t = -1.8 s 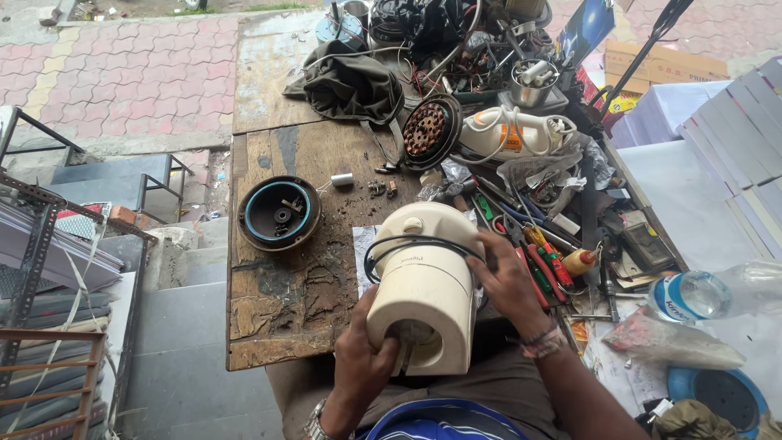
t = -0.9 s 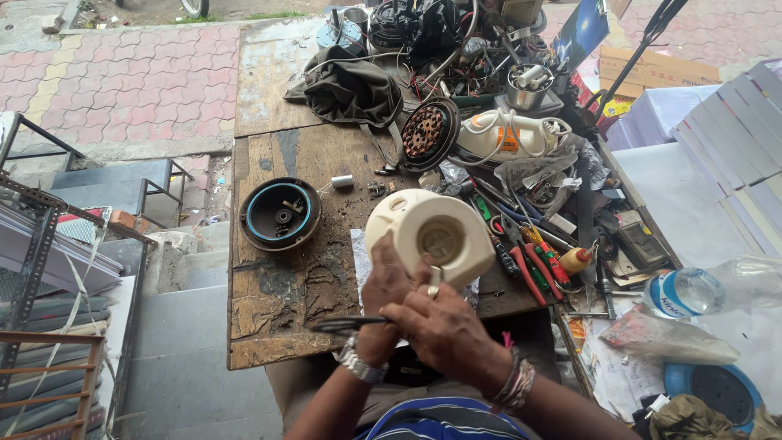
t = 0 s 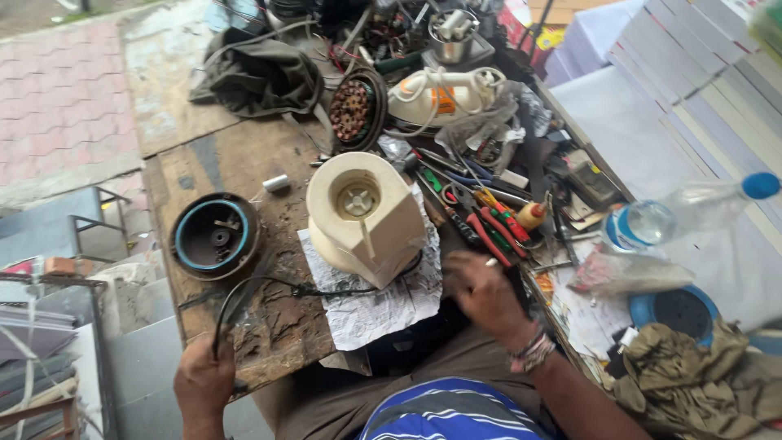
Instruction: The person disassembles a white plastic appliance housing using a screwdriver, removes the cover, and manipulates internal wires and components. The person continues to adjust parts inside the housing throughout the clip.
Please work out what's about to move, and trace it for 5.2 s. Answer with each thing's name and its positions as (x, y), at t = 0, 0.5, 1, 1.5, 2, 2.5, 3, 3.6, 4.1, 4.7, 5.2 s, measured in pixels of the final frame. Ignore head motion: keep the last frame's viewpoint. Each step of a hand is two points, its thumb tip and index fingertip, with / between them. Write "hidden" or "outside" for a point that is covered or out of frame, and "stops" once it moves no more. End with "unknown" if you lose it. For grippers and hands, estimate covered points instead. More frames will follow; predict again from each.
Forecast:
white plastic mixer base: (365, 218) (365, 218) (365, 218) (366, 223) (370, 223) (367, 221) (370, 221) (366, 220) (369, 229) (365, 226) (395, 253)
black power cord: (250, 284) (206, 323) stops
black-handled screwdriver: (462, 225) (462, 225) (465, 213) (486, 210) (359, 197) (356, 197) (378, 200) (370, 206) (468, 235) (469, 218) hidden
small white plastic coupler: (357, 200) (357, 200) (357, 200) (357, 200) (361, 206) (362, 203) (364, 204) (365, 203) hidden hidden (351, 173)
left hand: (232, 330)/(227, 324) (262, 372)/(262, 327) (309, 330)/(267, 264) (392, 243)/(357, 193) (388, 240)/(359, 187) (387, 237)/(359, 190) (387, 235)/(354, 194) (386, 238)/(354, 187) (385, 249)/(353, 198) (341, 218)/(317, 189) (356, 260)/(327, 231)
right hand: (447, 284)/(445, 265) (494, 249)/(497, 230) (474, 249)/(468, 220) (505, 221)/(519, 178) (424, 187)/(430, 166) (429, 188)/(416, 179) (446, 212)/(433, 190) (443, 212)/(435, 194) (482, 247)/(489, 215) (463, 232)/(479, 200) (455, 265)/(459, 222)

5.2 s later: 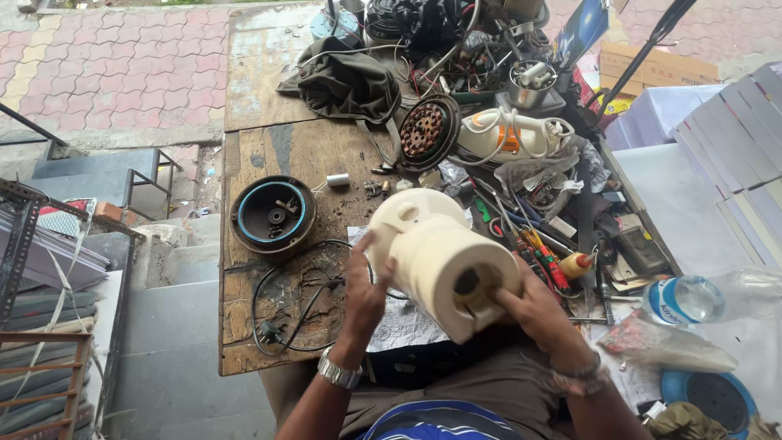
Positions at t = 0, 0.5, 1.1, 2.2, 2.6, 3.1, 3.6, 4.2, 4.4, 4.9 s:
white plastic mixer base: (440, 263) (465, 259) (424, 272) (443, 239) (446, 239) (439, 250) (441, 248) stops
black-handled screwdriver: hidden hidden hidden (580, 237) (641, 289) (639, 323) (579, 298) (546, 271) (548, 259) (542, 267)
left hand: (398, 261)/(373, 229) (376, 201)/(395, 181) (376, 271)/(367, 231) (436, 319)/(421, 269) (438, 320)/(423, 272) (430, 332)/(417, 290) (433, 332)/(418, 286) (438, 321)/(424, 275) stops
right hand: (489, 286)/(498, 247) (581, 292)/(503, 263) (489, 233)/(462, 213) (581, 233)/(592, 219) (747, 321)/(693, 263) (768, 377)/(688, 298) (613, 330)/(605, 261) (567, 280)/(534, 252) (596, 244)/(544, 236) (546, 269)/(526, 273)

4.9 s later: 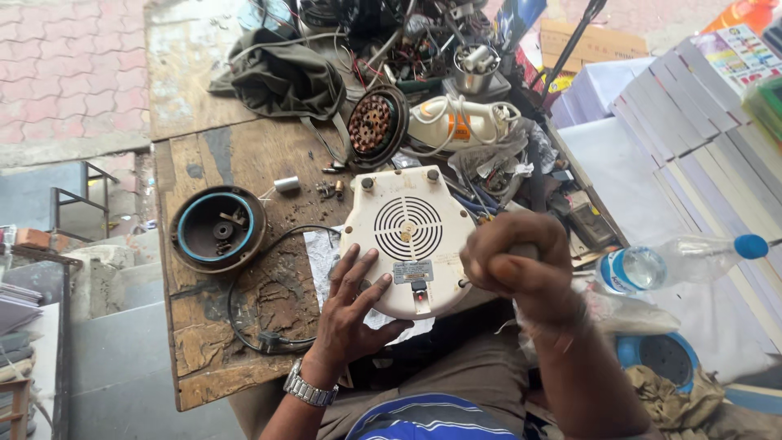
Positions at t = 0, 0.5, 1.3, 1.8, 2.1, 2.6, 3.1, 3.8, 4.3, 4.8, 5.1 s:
black-handled screwdriver: (501, 263) (478, 323) hidden (537, 290) (637, 348) (623, 361) (571, 304) (615, 315) (597, 310) (594, 291) (543, 271)
left hand: (409, 324)/(389, 279) (407, 324)/(389, 278) (471, 298)/(463, 265) (475, 271)/(474, 263) (466, 273)/(464, 273) (466, 278)/(469, 271) (467, 281)/(468, 269) (472, 276)/(467, 268) (467, 277)/(467, 267) stops
right hand: (505, 266)/(487, 270) (503, 225)/(482, 236) (475, 300)/(467, 230) (485, 243)/(481, 194) (461, 291)/(466, 239) (489, 284)/(481, 256) (481, 292)/(457, 260) (494, 254)/(471, 255) (472, 304)/(459, 223) (479, 269)/(459, 247) (464, 251)/(466, 203)

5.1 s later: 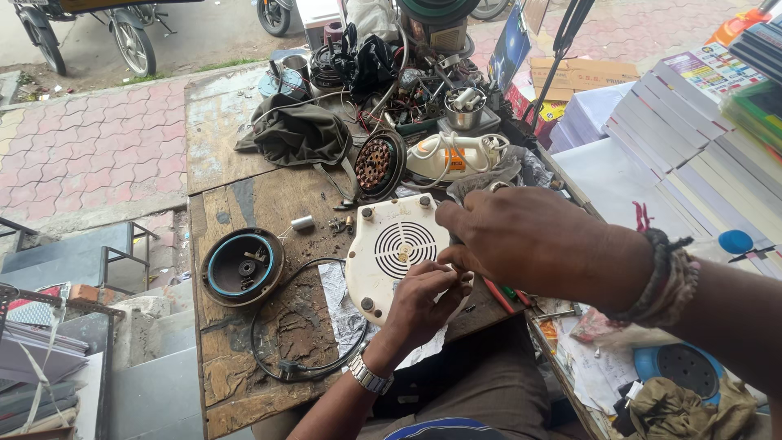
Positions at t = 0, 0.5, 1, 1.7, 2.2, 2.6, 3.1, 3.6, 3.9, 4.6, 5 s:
black-handled screwdriver: (457, 251) (459, 261) (444, 253) (477, 242) (570, 233) (489, 270) (480, 289) stops
left hand: (468, 290)/(463, 289) (471, 298)/(472, 283) (473, 299)/(470, 289) (448, 274)/(452, 252) (446, 275)/(437, 244) (446, 280)/(439, 252) (450, 286)/(446, 265) stops
right hand: (453, 266)/(453, 223) (465, 281)/(487, 256) (460, 279)/(434, 262) (477, 284)/(465, 266) (592, 261)/(592, 232) (497, 296)/(494, 280) (498, 272)/(497, 255) (494, 295)/(492, 275) (490, 253)/(490, 246) (492, 235)/(492, 233) (474, 244)/(482, 236)

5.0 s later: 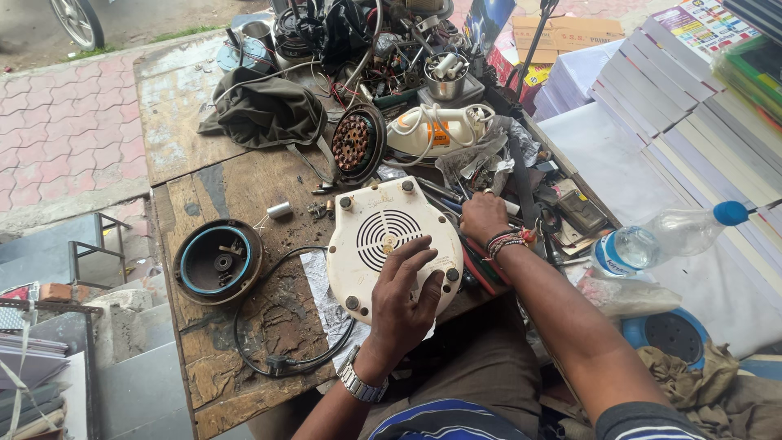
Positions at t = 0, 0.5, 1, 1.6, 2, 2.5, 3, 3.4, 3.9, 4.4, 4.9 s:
orange-handled screwdriver: (469, 202) (469, 168) (498, 183) (517, 252) (488, 261) (472, 294) (457, 285) (480, 248) (454, 242) (448, 250) (446, 235)
left hand: (439, 276)/(434, 254) (441, 276)/(434, 252) (444, 276)/(437, 251) (438, 273)/(438, 253) (439, 275)/(437, 256) (454, 282)/(448, 260) (458, 294)/(454, 278) (459, 296)/(457, 280) (456, 289)/(452, 278) (458, 286)/(450, 276) (469, 279)/(460, 267)
right hand: (463, 224)/(471, 216) (464, 180)/(481, 172) (492, 186)/(510, 157) (506, 258)/(536, 194) (479, 274)/(491, 225) (517, 267)/(478, 282) (477, 236)/(446, 247) (502, 217)/(477, 214) (420, 252)/(431, 201) (504, 264)/(514, 227) (457, 260)/(483, 220)

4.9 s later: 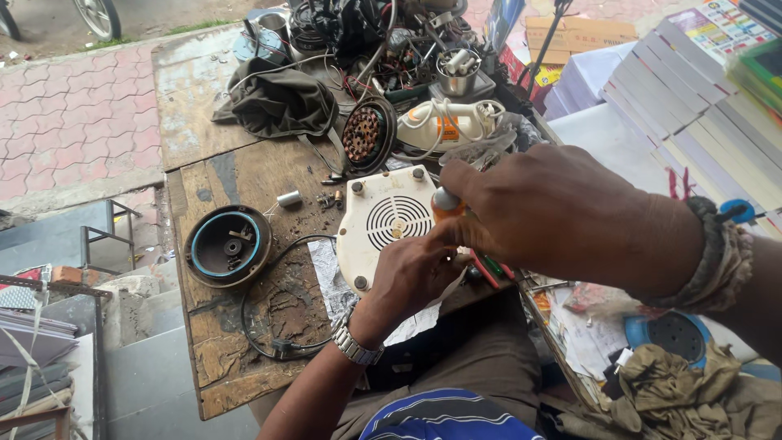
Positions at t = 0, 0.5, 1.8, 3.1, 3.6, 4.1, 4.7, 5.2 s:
orange-handled screwdriver: (447, 213) (460, 233) (461, 243) (460, 221) (488, 159) (471, 136) (459, 156) (456, 148)
left hand: (469, 262)/(460, 249) (471, 263)/(467, 239) (465, 268)/(468, 253) (465, 264)/(459, 251) (450, 289)/(431, 233) (452, 291)/(432, 237) (451, 290)/(429, 238) (453, 296)/(435, 240)
right hand: (457, 236)/(483, 200) (490, 229)/(511, 213) (477, 259)/(457, 227) (453, 247)/(421, 190) (472, 179)/(469, 109) (454, 151)/(452, 93) (473, 99)/(449, 118) (443, 111)/(441, 121)

